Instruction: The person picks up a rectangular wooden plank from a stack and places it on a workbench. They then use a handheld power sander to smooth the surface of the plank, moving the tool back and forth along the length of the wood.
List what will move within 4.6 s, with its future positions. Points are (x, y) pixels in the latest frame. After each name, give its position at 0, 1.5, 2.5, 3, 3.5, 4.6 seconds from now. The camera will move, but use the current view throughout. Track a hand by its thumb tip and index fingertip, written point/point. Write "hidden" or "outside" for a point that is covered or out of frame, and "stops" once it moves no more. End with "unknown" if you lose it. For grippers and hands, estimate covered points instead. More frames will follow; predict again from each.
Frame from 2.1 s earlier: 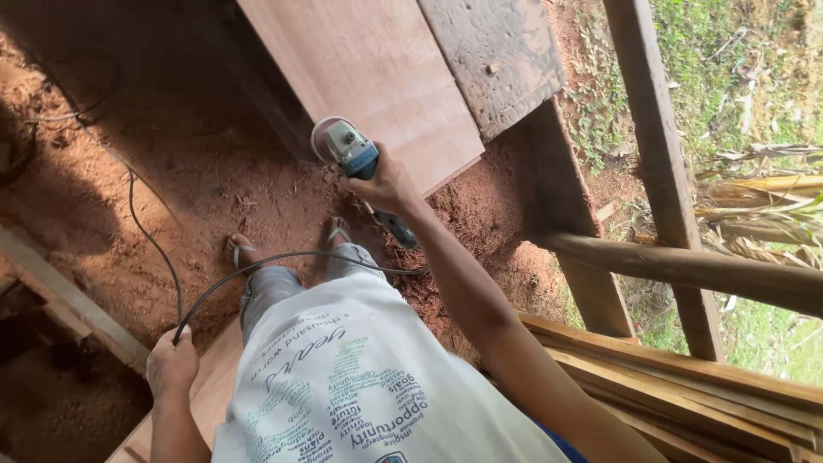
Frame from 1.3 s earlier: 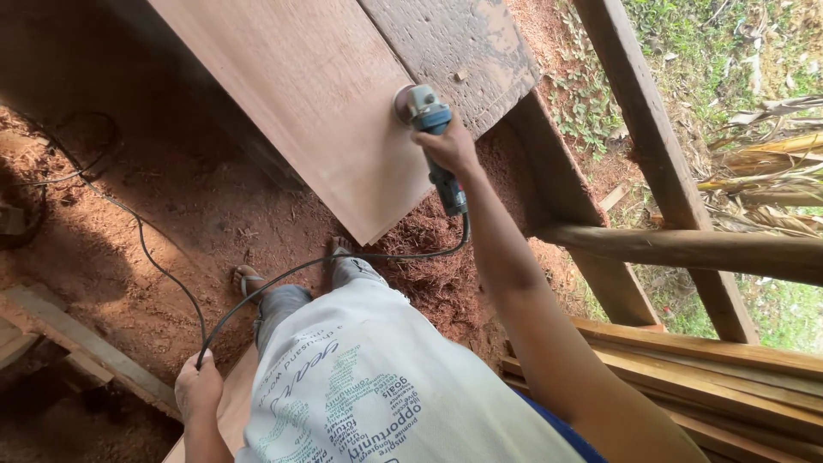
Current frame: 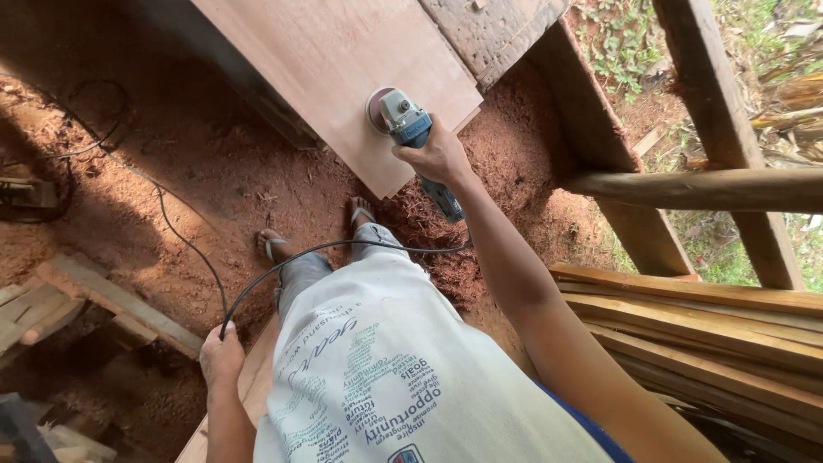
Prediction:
blue handheld power sander: (411, 131) (457, 96) (424, 184) (500, 116) (476, 97) (408, 120)
black power cord: (225, 324) (231, 313) (232, 302) (237, 310) (254, 333) (252, 329)
left hand: (230, 321)/(227, 324) (236, 317)/(235, 323) (238, 307)/(232, 311) (243, 314)/(240, 319) (260, 332)/(258, 334) (256, 328)/(253, 330)
right hand: (397, 151)/(420, 123) (438, 115)/(465, 91) (415, 205)/(435, 173) (478, 138)/(501, 120) (457, 114)/(481, 97) (395, 141)/(410, 113)

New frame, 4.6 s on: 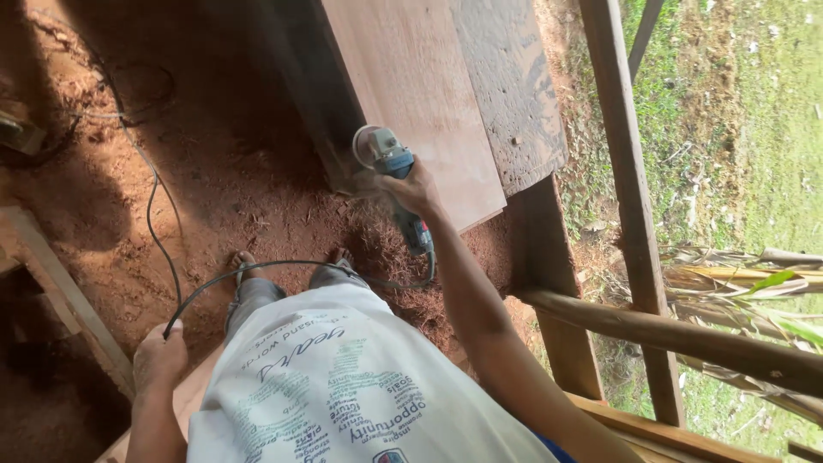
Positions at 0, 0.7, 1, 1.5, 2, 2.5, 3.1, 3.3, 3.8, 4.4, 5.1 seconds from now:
blue handheld power sander: (396, 165) (386, 138) (367, 131) (383, 122) (430, 114) (443, 148) (415, 136) (397, 136) (368, 152) (345, 163) (368, 180)
black power cord: (171, 322) (106, 287) (96, 267) (93, 238) (74, 207) (64, 176) (84, 160) (75, 178) (49, 204) (52, 210) (59, 207)
left hand: (176, 321)/(171, 323) (112, 285)/(110, 296) (103, 268)/(99, 280) (101, 240)/(96, 249) (82, 210)/(78, 224) (69, 176)/(60, 178) (74, 150)/(72, 168) (63, 167)/(62, 188) (41, 196)/(35, 219) (44, 201)/(41, 224) (52, 199)/(46, 220)
right hand: (379, 179)/(399, 160) (365, 143)/(387, 135) (345, 140)/(373, 127) (362, 130)/(390, 121) (413, 116)/(442, 114) (422, 152)/(449, 145) (395, 136)/(424, 129) (375, 142)/(406, 132) (344, 161)/(382, 147) (320, 172)/(358, 157) (344, 189)/(378, 174)

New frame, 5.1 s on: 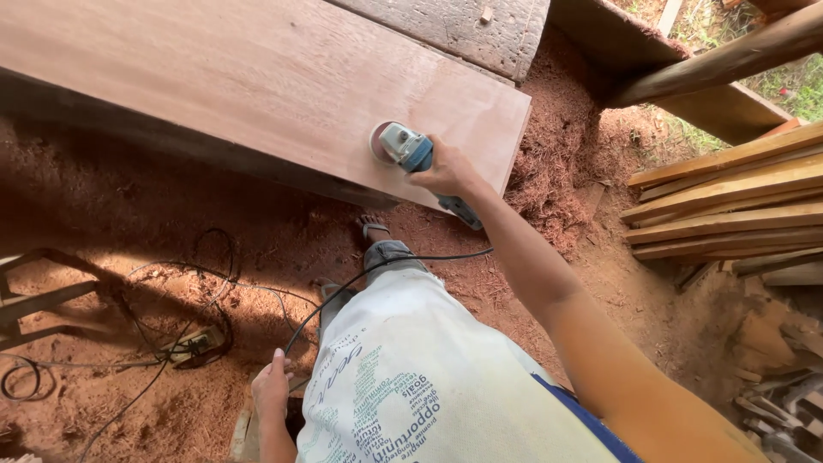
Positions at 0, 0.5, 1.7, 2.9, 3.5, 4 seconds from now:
blue handheld power sander: (417, 156) (448, 109) (447, 173) (422, 158) (352, 155) (311, 146)
right hand: (408, 181)/(419, 142) (438, 134)/(455, 100) (438, 198)/(454, 159) (414, 182)/(431, 148) (343, 181)/(359, 142) (302, 173)/(317, 131)

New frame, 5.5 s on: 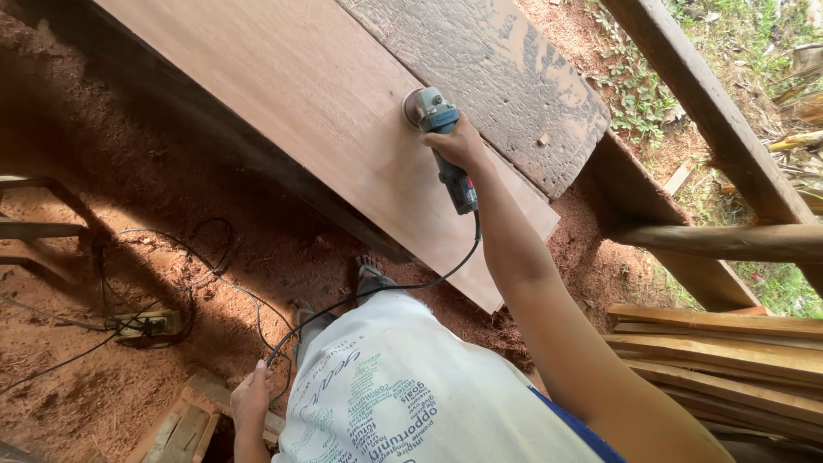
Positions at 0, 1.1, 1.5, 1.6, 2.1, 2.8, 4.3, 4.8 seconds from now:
blue handheld power sander: (441, 123) (442, 169) (421, 180) (417, 180) (393, 179) (486, 146) (430, 189) (492, 162)
right hand: (424, 139)/(444, 118) (428, 187)/(446, 162) (410, 202)/(429, 172) (406, 205)/(425, 176) (384, 201)/(400, 168) (467, 158)/(484, 143) (421, 212)/(436, 183) (474, 175)/(494, 158)

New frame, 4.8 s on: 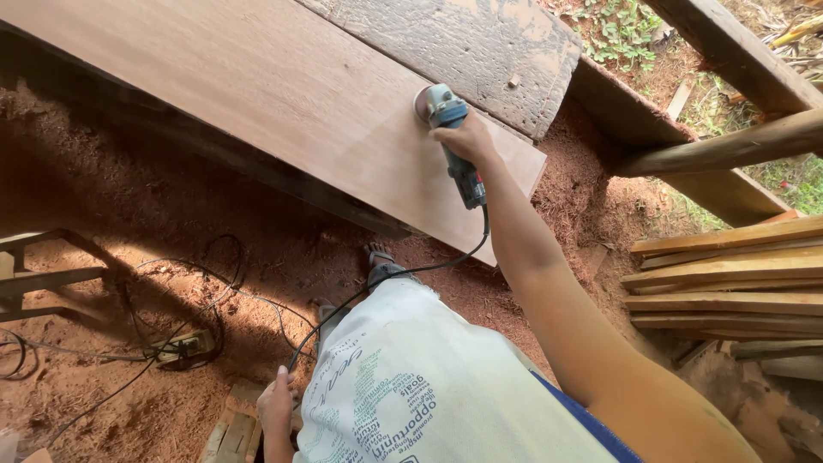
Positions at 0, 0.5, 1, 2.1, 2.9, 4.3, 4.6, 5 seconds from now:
blue handheld power sander: (450, 118) (421, 171) (445, 176) (427, 174) (398, 147) (378, 55) (368, 51) (364, 76)
black power cord: (291, 365) (291, 359) (290, 360) (289, 351) (274, 365) (226, 323) (220, 328) (217, 329)
left hand: (282, 365)/(294, 375) (284, 360)/(295, 373) (282, 359)/(290, 372) (281, 352)/(290, 364) (265, 367)/(280, 378) (218, 323)/(232, 337) (210, 326)/(225, 342) (205, 328)/(220, 344)
right hand: (433, 136)/(453, 115) (412, 195)/(428, 162) (436, 200)/(451, 171) (417, 193)/(434, 164) (381, 170)/(399, 149) (358, 71)/(391, 50) (347, 69)/(375, 49) (347, 95)/(369, 76)

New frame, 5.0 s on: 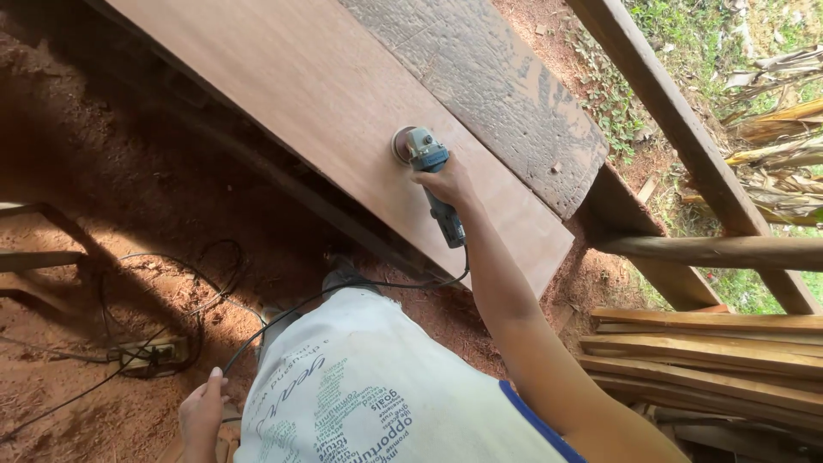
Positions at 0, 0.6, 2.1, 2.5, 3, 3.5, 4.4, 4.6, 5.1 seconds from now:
blue handheld power sander: (431, 161) (410, 193) (435, 143) (454, 130) (470, 149) (460, 199) (432, 232) (455, 221) (486, 215)
black power cord: (226, 368) (231, 369) (230, 373) (229, 374) (232, 373) (238, 378) (246, 379) stops
left hand: (217, 368)/(225, 383) (224, 369)/(232, 383) (222, 371)/(231, 384) (221, 373)/(230, 388) (223, 372)/(231, 386) (231, 377)/(237, 390) (238, 380)/(245, 392) stops
right hand: (414, 177)/(432, 159) (395, 213)/(415, 189) (418, 158)/(435, 142) (435, 144)/(451, 134) (450, 160)/(467, 150) (443, 213)/(452, 201) (418, 252)/(437, 224) (440, 240)/(454, 221) (467, 227)/(476, 216)

